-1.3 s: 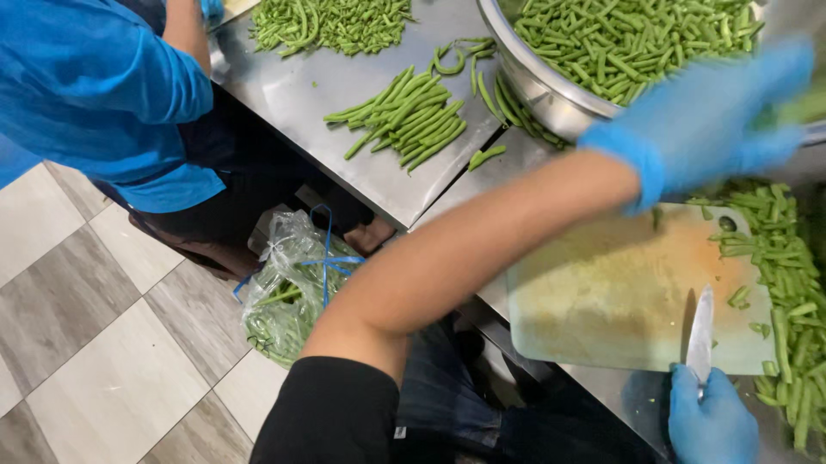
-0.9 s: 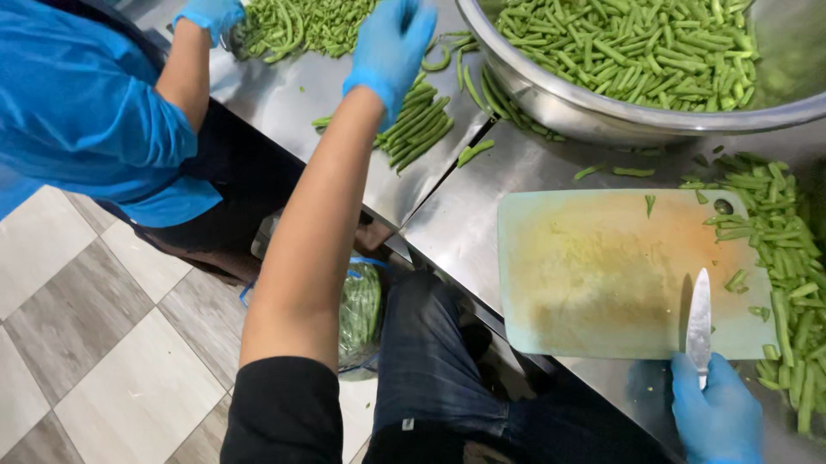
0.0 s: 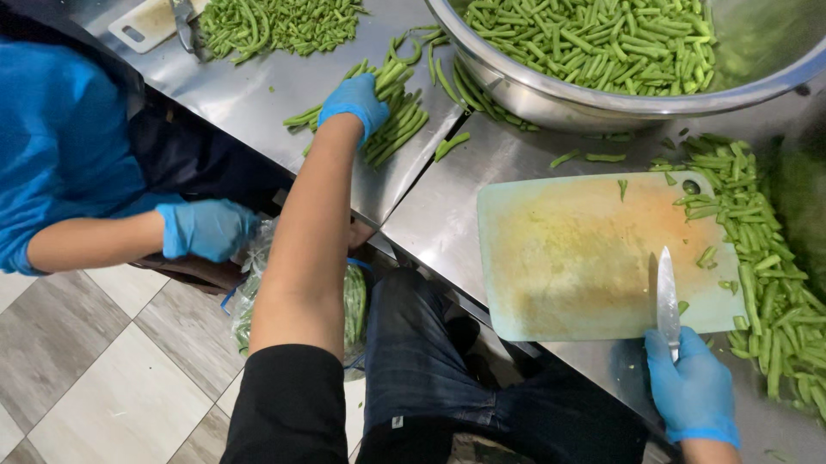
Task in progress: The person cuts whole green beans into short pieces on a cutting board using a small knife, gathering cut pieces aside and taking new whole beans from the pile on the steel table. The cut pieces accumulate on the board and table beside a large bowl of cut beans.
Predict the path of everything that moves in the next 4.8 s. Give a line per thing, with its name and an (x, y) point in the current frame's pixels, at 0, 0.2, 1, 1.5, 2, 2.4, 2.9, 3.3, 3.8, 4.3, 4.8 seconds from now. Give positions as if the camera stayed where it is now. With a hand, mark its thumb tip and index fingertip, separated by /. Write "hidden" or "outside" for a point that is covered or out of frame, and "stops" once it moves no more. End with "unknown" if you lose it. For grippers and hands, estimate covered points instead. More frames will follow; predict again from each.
small kitchen knife: (669, 312) (667, 311) (672, 323) (667, 316) (641, 291) (613, 293) (608, 279) (638, 321) (674, 331) (649, 291) (639, 293)
bunch of whole green beans: (377, 88) (374, 75) (587, 285) (578, 262) (559, 225) (553, 267) (560, 268) (567, 249) (561, 240) (567, 254) (566, 262)
left hand: (391, 103)/(381, 82) (393, 88)/(376, 62) (598, 326)/(609, 252) (586, 275)/(599, 253) (570, 251)/(581, 222) (572, 288)/(576, 262) (581, 285)/(574, 266) (584, 270)/(580, 236) (573, 260)/(569, 224) (583, 277)/(587, 248) (577, 292)/(583, 262)
right hand: (651, 337)/(663, 338) (649, 337)/(663, 336) (651, 348)/(656, 349) (649, 340)/(658, 333) (643, 327)/(652, 328) (614, 324)/(621, 330) (612, 317)/(614, 315) (643, 366)/(654, 369) (666, 365)/(681, 371) (642, 314)/(655, 305) (635, 321)/(647, 316)

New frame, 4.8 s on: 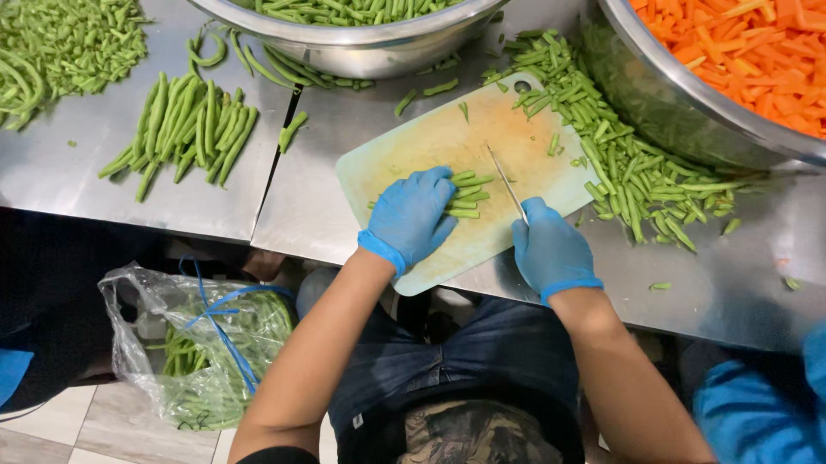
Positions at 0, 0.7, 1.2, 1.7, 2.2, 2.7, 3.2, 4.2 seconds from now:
small kitchen knife: (514, 197) (518, 197) (510, 205) (488, 198) (498, 191) (498, 193) (496, 184) (509, 206)
bunch of whole green beans: (441, 196) (441, 197) (444, 202) (445, 200) (450, 196) (447, 204) (440, 214) (449, 195)
left hand: (455, 220)/(449, 190) (446, 200)/(440, 190) (461, 204)/(456, 196) (471, 218)/(439, 163) (467, 216)/(443, 165) (477, 250)/(464, 199) (494, 291)/(485, 259) (457, 221)/(451, 193)
right hand: (519, 223)/(528, 214) (522, 223)/(527, 204) (515, 231)/(518, 208) (497, 222)/(499, 207) (504, 219)/(508, 187) (501, 220)/(504, 190) (497, 225)/(512, 191) (517, 232)/(515, 193)

